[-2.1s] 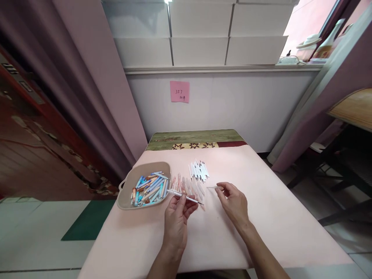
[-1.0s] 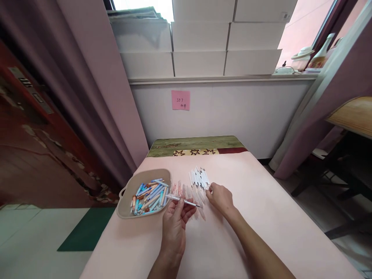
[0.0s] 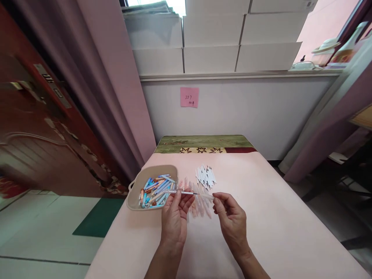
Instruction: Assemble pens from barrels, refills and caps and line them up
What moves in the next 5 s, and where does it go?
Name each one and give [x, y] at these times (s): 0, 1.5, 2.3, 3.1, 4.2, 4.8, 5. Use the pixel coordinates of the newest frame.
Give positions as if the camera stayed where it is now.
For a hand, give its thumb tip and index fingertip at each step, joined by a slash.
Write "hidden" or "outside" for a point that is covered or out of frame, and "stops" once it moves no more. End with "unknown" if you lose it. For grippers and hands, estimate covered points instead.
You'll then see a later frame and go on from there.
white pen barrel with refill: [179, 192] [187, 194] [188, 196] [184, 204] [210, 198] [249, 166] [250, 168]
clear pen cap: [208, 197] [205, 201] [206, 203] [201, 223] [220, 204] [253, 168] [253, 170]
left hand: [181, 191]/[181, 189] [192, 193]/[191, 193] [192, 195]/[193, 195] [184, 211]/[187, 208] [217, 193]/[217, 201] [210, 194]/[208, 200] [197, 196]/[195, 200]
right hand: [216, 201]/[215, 197] [208, 206]/[211, 202] [208, 207]/[209, 206] [199, 225]/[203, 222] [221, 208]/[225, 214] [252, 168]/[254, 171] [246, 167]/[249, 168]

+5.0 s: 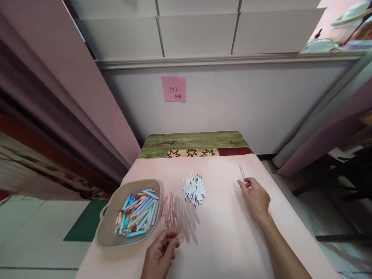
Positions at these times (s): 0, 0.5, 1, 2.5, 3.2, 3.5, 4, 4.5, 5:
pale pink pen barrel: hidden hidden hidden hidden [163, 210] [164, 207] [168, 212] [140, 208] [151, 209]
white pen refill: hidden hidden hidden hidden [192, 211] [183, 218] [182, 222] [150, 207] [160, 207]
left hand: [179, 237]/[178, 236] [161, 253]/[169, 245] [174, 261]/[179, 263] [177, 234]/[176, 242] [165, 205]/[166, 203] [167, 206]/[167, 205] [178, 218]/[176, 211] [145, 209]/[145, 207] [152, 209]/[153, 207]
right hand: [240, 182]/[243, 182] [200, 219]/[201, 224] [193, 219]/[195, 224] [200, 207]/[200, 212] [196, 222]/[198, 226] [192, 231]/[194, 237] [190, 230]/[189, 232] [212, 209]/[211, 213] [210, 235]/[210, 241]

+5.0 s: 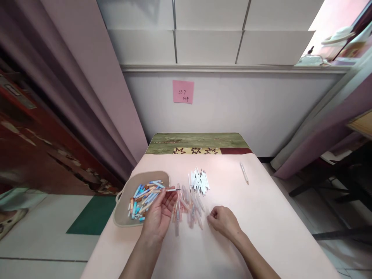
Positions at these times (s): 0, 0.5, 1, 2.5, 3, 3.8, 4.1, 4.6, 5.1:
pale pink pen barrel: [165, 191] [171, 190] [172, 192] [171, 192] [177, 193] [179, 193] [180, 193] [180, 197] [183, 197]
white pen refill: [173, 190] [182, 191] [183, 193] [185, 194] [189, 196] hidden hidden hidden hidden
clear pen cap: [209, 218] [212, 193] [207, 196] [207, 200] [201, 200] [199, 200] [200, 201] [196, 204] [198, 208]
left hand: [166, 191]/[167, 189] [175, 191]/[175, 189] [177, 192]/[177, 190] [180, 191]/[179, 190] [185, 194]/[184, 193] [187, 193]/[187, 193] [187, 192]/[187, 193] [186, 196]/[188, 196] [189, 198]/[189, 197]
right hand: [214, 218]/[215, 223] [209, 194]/[212, 192] [205, 199]/[206, 195] [204, 199]/[203, 198] [200, 203]/[196, 196] [201, 202]/[203, 204] [201, 203]/[203, 203] [200, 204]/[201, 210] [196, 210]/[200, 208]

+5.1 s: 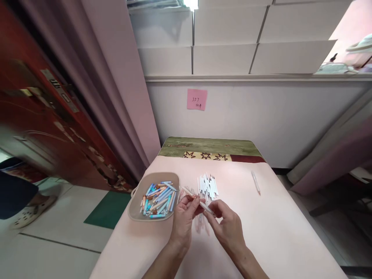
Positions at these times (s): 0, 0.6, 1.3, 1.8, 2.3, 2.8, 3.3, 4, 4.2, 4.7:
pale pink pen barrel: [194, 197] [198, 198] [253, 179] [251, 183] stops
clear pen cap: [208, 209] [206, 210] [256, 185] [254, 190] stops
peach pen barrel: hidden hidden hidden hidden hidden [157, 194] [153, 194] [174, 192] [182, 190] [187, 196]
left hand: [199, 198]/[199, 198] [205, 201]/[205, 204] [204, 218]/[202, 219] [157, 200]/[155, 200] [156, 208]/[157, 207] [156, 198]/[157, 200] [158, 196]/[155, 194] [175, 190]/[177, 190] [182, 190]/[184, 188] [191, 199]/[195, 196]
right hand: [205, 211]/[209, 210] [206, 214]/[209, 222] [254, 185]/[257, 186] [225, 205]/[225, 209] [216, 214]/[216, 219] [215, 209]/[213, 216] [219, 191]/[218, 194] [217, 186]/[217, 191] [211, 189]/[212, 189] [215, 188]/[213, 189]

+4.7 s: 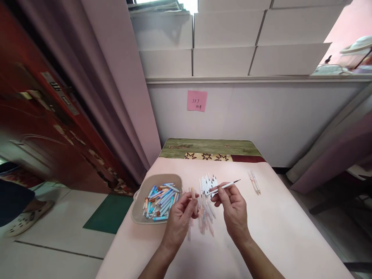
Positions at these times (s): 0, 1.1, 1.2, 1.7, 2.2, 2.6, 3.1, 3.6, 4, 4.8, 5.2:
peach pen barrel: [193, 197] [194, 199] [197, 205] [205, 214] [177, 199] [178, 201] [166, 200] [160, 195] [152, 198] [168, 200] [173, 200]
white pen refill: [223, 187] [213, 200] [213, 204] [212, 206] [173, 188] [173, 188] [166, 185] [166, 184] [162, 194] [176, 198] [181, 199]
left hand: [197, 200]/[200, 197] [192, 204]/[196, 195] [196, 208]/[201, 201] [206, 221]/[211, 218] [181, 200]/[177, 192] [180, 198]/[178, 192] [166, 197]/[165, 196] [160, 201]/[157, 196] [148, 200]/[151, 199] [169, 201]/[168, 193] [173, 201]/[172, 195]
right hand: [221, 188]/[218, 189] [221, 202]/[214, 202] [219, 205]/[213, 205] [204, 213]/[207, 212] [218, 211]/[218, 214] [219, 211]/[218, 215] [219, 216]/[220, 220] [210, 207]/[209, 212] [187, 228]/[194, 229] [214, 238]/[213, 241] [216, 221]/[216, 226]

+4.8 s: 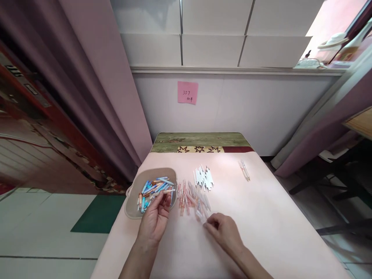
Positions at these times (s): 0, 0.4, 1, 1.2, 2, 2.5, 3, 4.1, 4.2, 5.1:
peach pen barrel: [162, 193] [168, 192] [172, 192] [176, 191] [172, 192] [171, 193] [170, 193] [171, 192] [171, 192] [175, 189]
white pen refill: [171, 191] [175, 191] [180, 190] [182, 190] [180, 195] [178, 195] [177, 194] [178, 193] [179, 193] hidden
translucent pinkish pen cap: hidden hidden hidden hidden hidden hidden hidden [199, 192] [199, 192] [193, 197]
left hand: [163, 194]/[162, 186] [167, 193]/[166, 188] [171, 193]/[172, 189] [173, 192]/[174, 189] [170, 190]/[171, 190] [167, 191]/[168, 191] [168, 191]/[169, 190] [169, 190]/[169, 190] [170, 189]/[170, 190] [178, 186]/[177, 189]
right hand: [209, 224]/[208, 226] [210, 208]/[210, 213] [210, 204]/[208, 206] [205, 215]/[203, 216] [202, 202]/[201, 201] [211, 199]/[209, 194] [201, 210]/[200, 208] [200, 191]/[201, 196] [199, 190]/[200, 194] [198, 201]/[200, 202]

